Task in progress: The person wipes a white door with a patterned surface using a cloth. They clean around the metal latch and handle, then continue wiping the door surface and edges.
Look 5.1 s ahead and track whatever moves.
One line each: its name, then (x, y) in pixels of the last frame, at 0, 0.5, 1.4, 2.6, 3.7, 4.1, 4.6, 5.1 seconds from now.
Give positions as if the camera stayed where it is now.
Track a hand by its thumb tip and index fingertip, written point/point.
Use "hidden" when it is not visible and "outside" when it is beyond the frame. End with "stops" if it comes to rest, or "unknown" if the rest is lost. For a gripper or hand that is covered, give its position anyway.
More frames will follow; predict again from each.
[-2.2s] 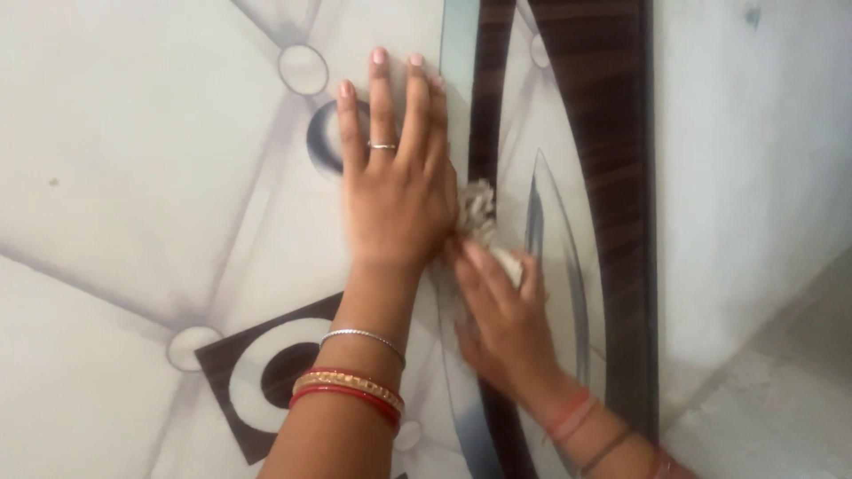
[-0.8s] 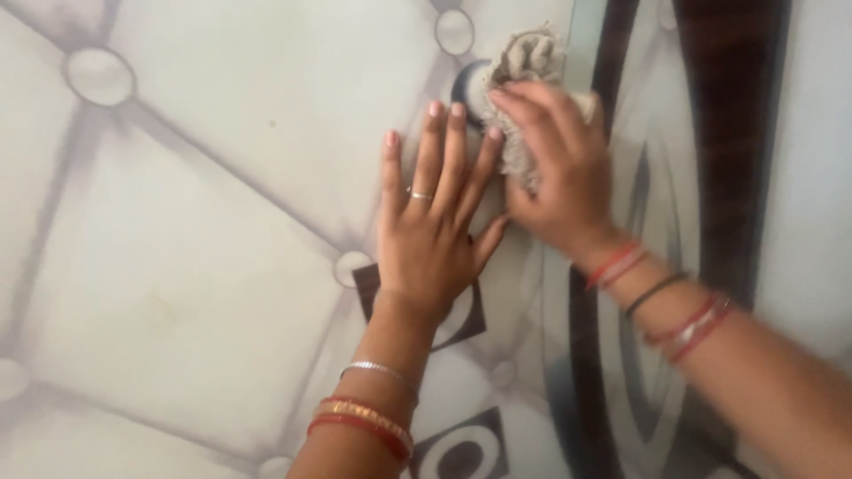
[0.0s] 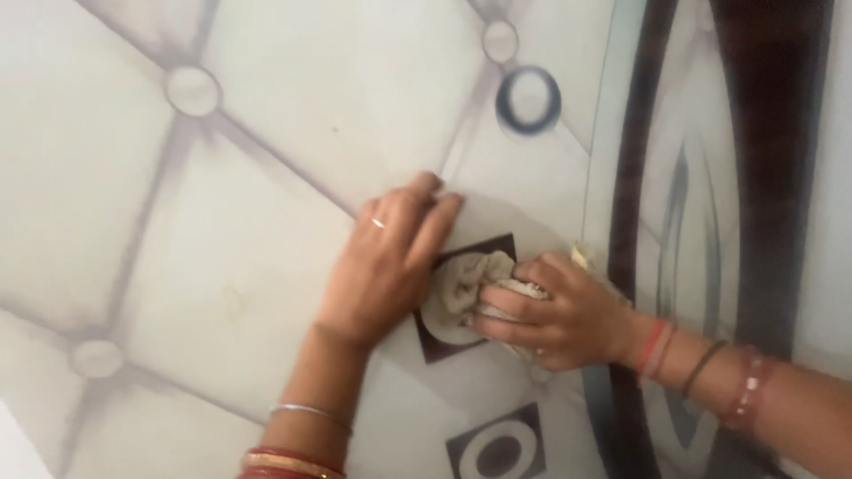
beige cleaning cloth: (495, 295) (480, 102) (394, 188) (279, 262) (281, 294) (277, 290) (268, 248) (328, 274)
left hand: (432, 237)/(454, 193) (407, 222)/(450, 177) (444, 243)/(420, 183) (190, 317)/(153, 267) (184, 338)/(157, 291) (189, 337)/(157, 293) (375, 332)/(323, 265) (376, 321)/(374, 283)
right hand: (512, 317)/(487, 301) (470, 171)/(471, 98) (411, 240)/(400, 182) (292, 289)/(248, 247) (299, 339)/(251, 290) (297, 322)/(247, 276) (287, 311)/(272, 245) (389, 125)/(369, 114)

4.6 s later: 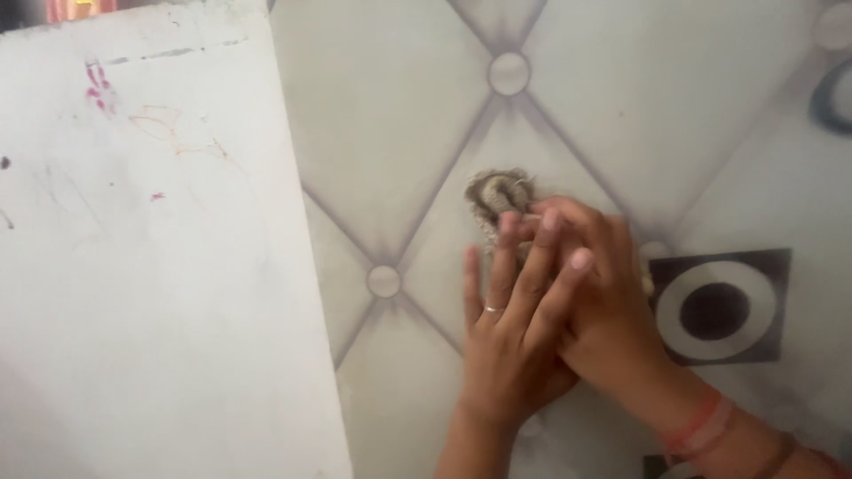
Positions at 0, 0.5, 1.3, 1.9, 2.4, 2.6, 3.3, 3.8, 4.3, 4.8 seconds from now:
beige cleaning cloth: (516, 224) (557, 259) (468, 116) (489, 46) (487, 251) (471, 303) (383, 248) (403, 189) (459, 387) (392, 256)
left hand: (594, 324)/(569, 248) (594, 314)/(610, 275) (525, 152)/(501, 113) (548, 49)/(495, 12) (540, 255)/(511, 238) (507, 308)/(498, 296) (432, 250)/(385, 227) (455, 201)/(411, 169) (506, 372)/(453, 357) (455, 268)/(413, 252)
right hand: (522, 283)/(527, 221) (659, 120)/(636, 108) (602, 110)/(610, 47) (590, 125)/(622, 48) (598, 130)/(626, 58) (601, 125)/(630, 54) (600, 130)/(622, 72) (589, 130)/(614, 72) (598, 139)/(615, 81) (600, 143)/(609, 81)

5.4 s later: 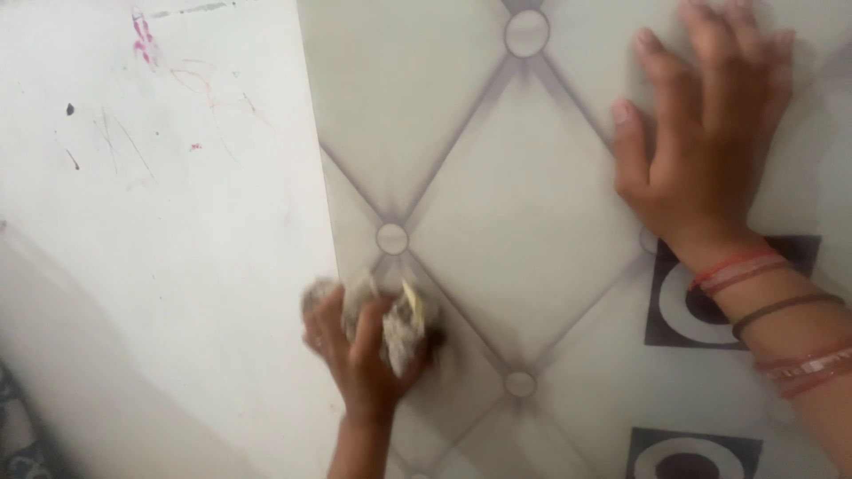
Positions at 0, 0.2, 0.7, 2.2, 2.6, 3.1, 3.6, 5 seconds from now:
beige cleaning cloth: (378, 319) (388, 199) (390, 293) (578, 265) (577, 356) (570, 333) (598, 234) (519, 238)
left hand: (431, 323)/(386, 298) (427, 208)/(392, 174) (445, 309)/(402, 281) (629, 286)/(602, 260) (607, 381)/(592, 355) (608, 352)/(585, 331) (648, 268)/(631, 242) (583, 255)/(550, 227)
right hand: (634, 124)/(644, 53) (632, 123)/(642, 52) (629, 119)/(644, 59) (640, 123)/(655, 64) (640, 122)/(653, 70) (646, 118)/(662, 69) stops

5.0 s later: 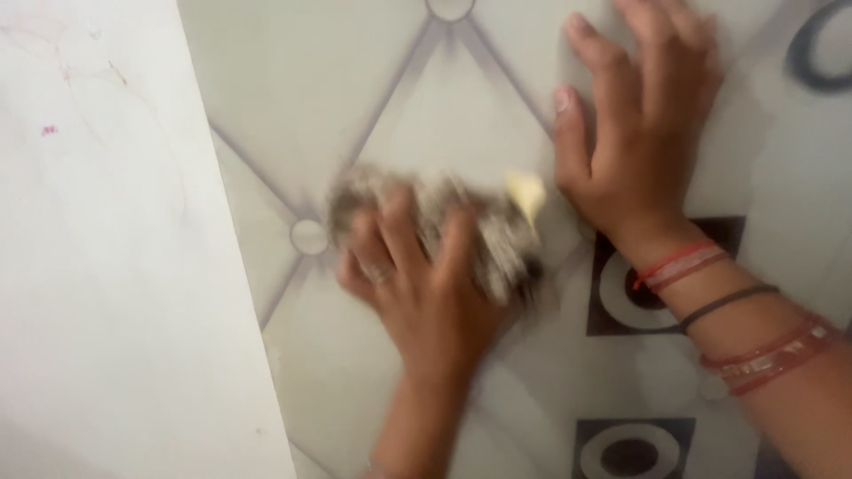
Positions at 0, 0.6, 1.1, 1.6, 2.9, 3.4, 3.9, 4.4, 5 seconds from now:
beige cleaning cloth: (439, 229) (413, 330) (330, 259) (322, 224) (520, 195) (467, 184) (658, 159) (622, 212) (834, 210)
left hand: (506, 244)/(470, 215) (456, 337)/(436, 308) (410, 263)/(353, 245) (387, 227)/(340, 200) (569, 241)/(513, 151) (518, 222)/(495, 172) (578, 282)/(536, 175) (517, 231)/(523, 156) (501, 222)/(503, 150)
right hand: (564, 97)/(572, 37) (572, 90)/(579, 21) (573, 89)/(580, 24) (578, 90)/(585, 29) (576, 81)/(584, 25) (438, 317)/(451, 162) (629, 175)/(649, 105) (611, 274)/(600, 218) (806, 187)/(848, 116)

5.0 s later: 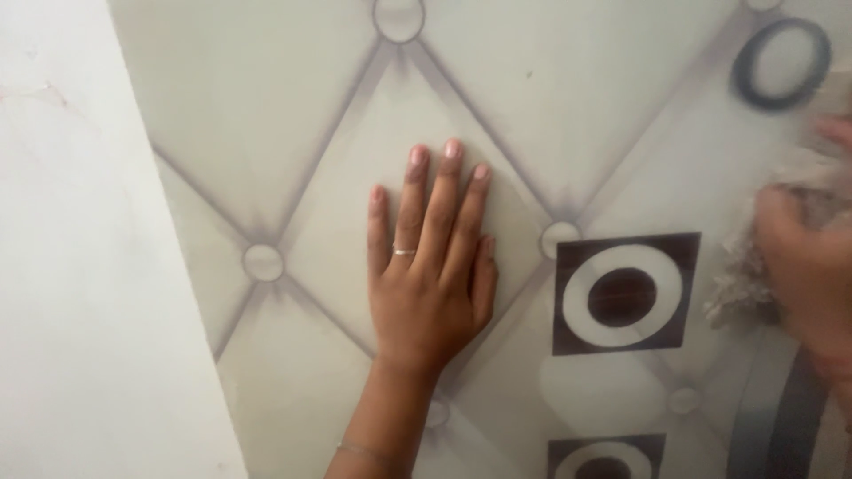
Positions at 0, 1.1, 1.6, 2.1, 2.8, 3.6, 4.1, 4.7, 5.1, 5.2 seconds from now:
beige cleaning cloth: (779, 220) (701, 254) (716, 338) (736, 162) outside outside (757, 116) outside outside outside
left hand: (478, 237)/(477, 170) (462, 257)/(472, 185) (469, 261)/(482, 197) (683, 166)/(708, 87) (710, 143)/(717, 51) (742, 141)/(729, 54) (711, 151)/(715, 62) (731, 145)/(739, 65) outside outside
right hand: (753, 199)/(785, 135) (673, 303)/(688, 255) (700, 381)/(716, 338) (729, 208)/(724, 158) (830, 215)/outside outside (789, 112)/(792, 30) outside outside outside

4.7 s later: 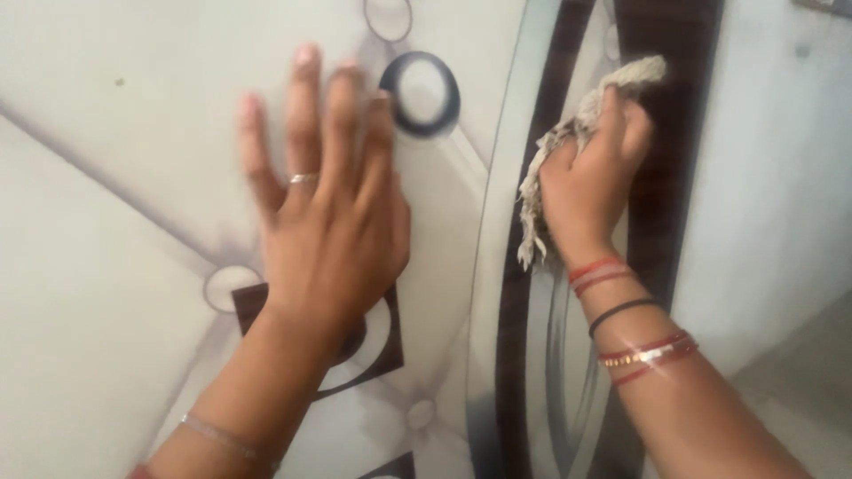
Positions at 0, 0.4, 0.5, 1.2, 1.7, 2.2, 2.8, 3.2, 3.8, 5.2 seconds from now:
beige cleaning cloth: (575, 140) (562, 155) (524, 153) (593, 205) (536, 236) (553, 220) (577, 137) (543, 131) (525, 112) (627, 139)
left hand: (383, 167)/(370, 88) (498, 161)/(484, 73) (504, 159)/(483, 78) (522, 190)/(485, 89) (517, 183)/(485, 88) (512, 181)/(484, 90) (512, 181)/(486, 91) (509, 181)/(486, 94) (510, 186)/(486, 98) (507, 193)/(491, 115)
right hand: (573, 140)/(608, 85) (547, 182)/(576, 118) (523, 188)/(539, 125) (591, 212)/(616, 162) (534, 272)/(538, 218) (559, 224)/(563, 162) (581, 141)/(587, 75) (551, 140)/(543, 66) (522, 119)/(527, 37) (632, 113)/(657, 81)

